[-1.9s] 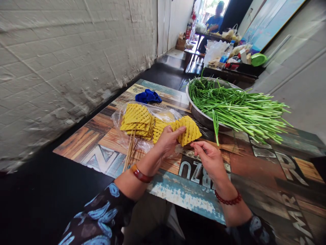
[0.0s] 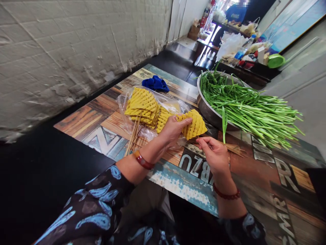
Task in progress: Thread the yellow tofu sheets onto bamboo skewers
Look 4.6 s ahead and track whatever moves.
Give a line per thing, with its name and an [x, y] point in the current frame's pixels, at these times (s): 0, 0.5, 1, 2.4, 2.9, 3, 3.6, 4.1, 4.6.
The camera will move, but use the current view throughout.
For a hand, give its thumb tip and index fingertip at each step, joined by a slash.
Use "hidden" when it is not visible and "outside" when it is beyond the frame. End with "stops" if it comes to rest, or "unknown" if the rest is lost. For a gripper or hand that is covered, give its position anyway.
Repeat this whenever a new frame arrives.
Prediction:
yellow scored tofu sheet: [194, 125] [194, 125] [194, 125] [192, 123] [193, 124] [193, 124] [194, 119] [192, 119] [179, 121]
bamboo skewer: [199, 137] [199, 138] [199, 139] [199, 137] [199, 136] [199, 138] [202, 134] [197, 136] [190, 161]
left hand: [197, 119]/[195, 118] [198, 120]/[196, 119] [197, 117]/[195, 118] [194, 115]/[191, 116] [197, 119]/[194, 117] [197, 120]/[194, 118] [176, 104]/[193, 112] [194, 117]/[193, 116] [182, 117]/[181, 115]
right hand: [199, 140]/[196, 143] [198, 139]/[196, 142] [200, 139]/[196, 142] [200, 141]/[197, 141] [200, 139]/[196, 141] [199, 139]/[196, 141] [203, 136]/[199, 136] [196, 142]/[191, 138] [186, 160]/[183, 148]

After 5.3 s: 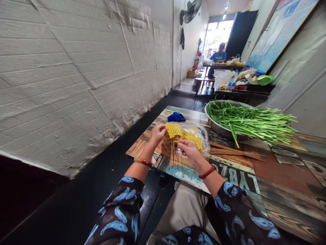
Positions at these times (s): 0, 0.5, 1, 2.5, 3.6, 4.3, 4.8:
clear plastic bag: [187, 140] [187, 140] [187, 140] [187, 140] [187, 135] [188, 136] [187, 131]
left hand: [167, 131]/[167, 129] [166, 130]/[166, 125] [169, 127]/[166, 121] [177, 135]/[177, 126] [176, 138]/[178, 129] [178, 140]/[184, 132] [189, 141]/[191, 135]
right hand: [176, 145]/[177, 144] [172, 142]/[173, 141] [173, 142]/[173, 141] [188, 153]/[184, 149] [184, 109]/[185, 114] [198, 153]/[197, 151] [221, 147]/[216, 143]

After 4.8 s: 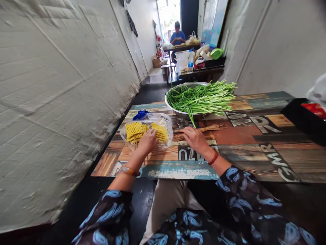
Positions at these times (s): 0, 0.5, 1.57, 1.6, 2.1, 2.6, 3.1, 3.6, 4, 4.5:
bamboo skewer: hidden hidden hidden hidden hidden [159, 137] [163, 140] [162, 151] [193, 155] [191, 154]
left hand: [157, 139]/[157, 132] [157, 136]/[158, 130] [181, 136]/[179, 139] [181, 136]/[180, 139] [175, 140]/[172, 142] [144, 151]/[145, 151] [144, 152]/[145, 154] [149, 154]/[153, 155] [147, 144]/[148, 140] [157, 137]/[157, 133]
right hand: [183, 134]/[179, 132] [195, 132]/[193, 134] [191, 137]/[188, 136] [190, 137]/[188, 136] [189, 132]/[187, 133] [198, 129]/[192, 130] [188, 142]/[186, 145] [172, 156]/[163, 154] [180, 144]/[178, 143] [180, 144]/[178, 143]

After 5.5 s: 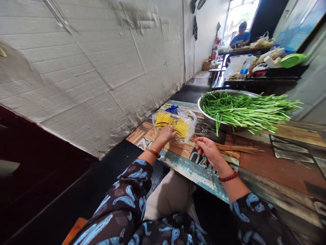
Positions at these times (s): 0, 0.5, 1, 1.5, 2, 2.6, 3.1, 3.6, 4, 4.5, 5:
bamboo skewer: [205, 160] [196, 152] [198, 151] [198, 149] [194, 137] [198, 133] [204, 127] [199, 131] [198, 133] [196, 146] [187, 157]
yellow scored tofu sheet: [181, 128] [181, 127] [180, 129] [180, 129] [170, 124] [184, 129] [195, 119] [188, 121] [183, 120] [185, 121] [186, 123]
left hand: [176, 132]/[173, 130] [176, 133]/[176, 133] [178, 131]/[177, 129] [184, 129]/[179, 131] [170, 123]/[170, 122] [187, 124]/[188, 122] [184, 117]/[193, 125] [189, 124]/[192, 122] [185, 120]/[187, 119] [187, 122]/[188, 120] [187, 122]/[187, 122]
right hand: [196, 142]/[195, 142] [187, 137]/[187, 137] [191, 134]/[190, 136] [191, 134]/[191, 136] [190, 131]/[190, 132] [189, 126]/[192, 131] [199, 121]/[202, 122] [193, 123]/[195, 123] [198, 123]/[194, 123] [192, 134]/[189, 137] [185, 141]/[182, 141]

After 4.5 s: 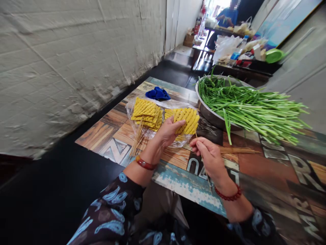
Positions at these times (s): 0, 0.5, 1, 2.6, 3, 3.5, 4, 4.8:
bamboo skewer: [203, 161] [189, 176] [192, 171] [196, 168] [198, 168] [198, 167] stops
left hand: [188, 122]/[187, 117] [186, 121]/[185, 120] [186, 123]/[186, 117] [185, 123]/[184, 117] [187, 124]/[186, 118] [191, 129]/[190, 117] [193, 133]/[190, 119] [194, 129]/[191, 120]
right hand: [196, 141]/[191, 145] [184, 151]/[179, 149] [186, 151]/[179, 145] [190, 148]/[183, 140] [190, 147]/[183, 140] [191, 146]/[184, 139] [192, 144]/[185, 138] [192, 143]/[185, 142]

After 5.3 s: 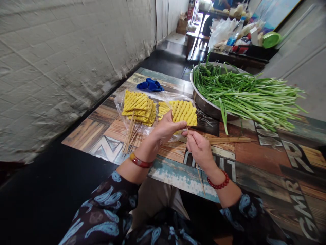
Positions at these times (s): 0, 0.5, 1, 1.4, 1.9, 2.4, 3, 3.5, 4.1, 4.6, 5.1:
bamboo skewer: [195, 157] [195, 158] [195, 161] [195, 160] [193, 156] [193, 155] [192, 156] [192, 156] [193, 147] stops
left hand: [191, 125]/[187, 113] [192, 125]/[188, 115] [192, 125]/[187, 116] [192, 125]/[187, 118] [193, 125]/[189, 115] [191, 121]/[190, 115] [191, 122]/[190, 120] [193, 122]/[191, 122] [185, 114]/[186, 114] [187, 116]/[189, 115] [190, 119]/[189, 116]

